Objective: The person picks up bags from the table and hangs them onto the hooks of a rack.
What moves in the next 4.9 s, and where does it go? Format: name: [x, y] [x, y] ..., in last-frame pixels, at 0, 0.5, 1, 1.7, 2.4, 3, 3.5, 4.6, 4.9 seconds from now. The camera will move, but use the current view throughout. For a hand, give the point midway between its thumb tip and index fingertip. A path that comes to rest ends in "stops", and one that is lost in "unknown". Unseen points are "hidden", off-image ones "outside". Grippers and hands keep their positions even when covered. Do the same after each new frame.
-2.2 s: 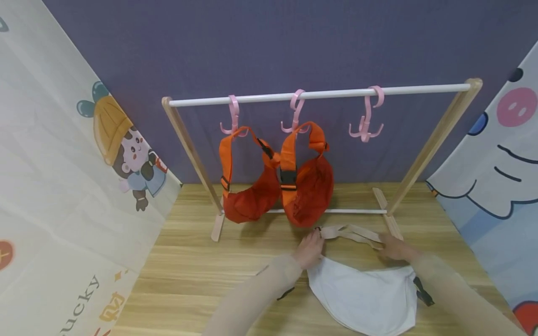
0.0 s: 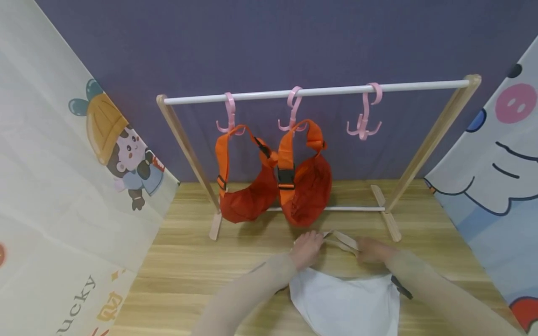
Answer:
white waist bag: [347, 302] [347, 303] [345, 303] [344, 303] [344, 304] [343, 303] [344, 301] [347, 288] [352, 272]
left hand: [323, 244] [321, 246] [315, 246] [325, 246] [334, 240] [338, 234] [337, 232] [341, 226] [347, 222]

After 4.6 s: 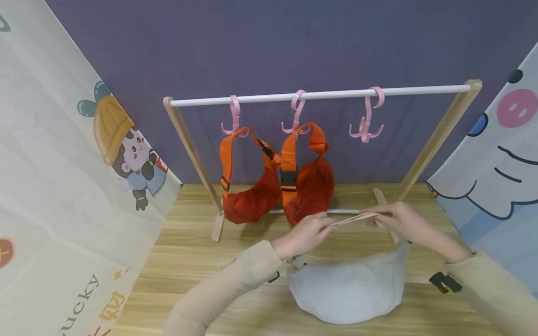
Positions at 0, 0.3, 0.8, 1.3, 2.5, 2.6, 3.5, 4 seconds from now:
white waist bag: [350, 289] [355, 273] [358, 257] [365, 251] [373, 219] [373, 216] [369, 198] [367, 195]
left hand: [343, 228] [350, 224] [355, 217] [361, 206] [371, 158] [371, 155] [367, 136] [364, 135]
right hand: [370, 216] [377, 209] [384, 197] [392, 182] [408, 136] [409, 134] [401, 115] [397, 116]

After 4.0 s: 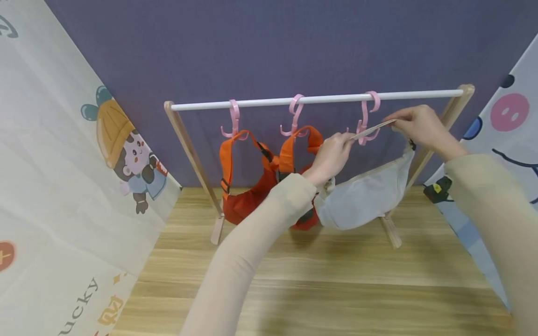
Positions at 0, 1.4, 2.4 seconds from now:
white waist bag: [365, 198] [356, 205] [351, 208]
left hand: [362, 139] [354, 149] [350, 158]
right hand: [394, 120] [387, 135] [377, 144]

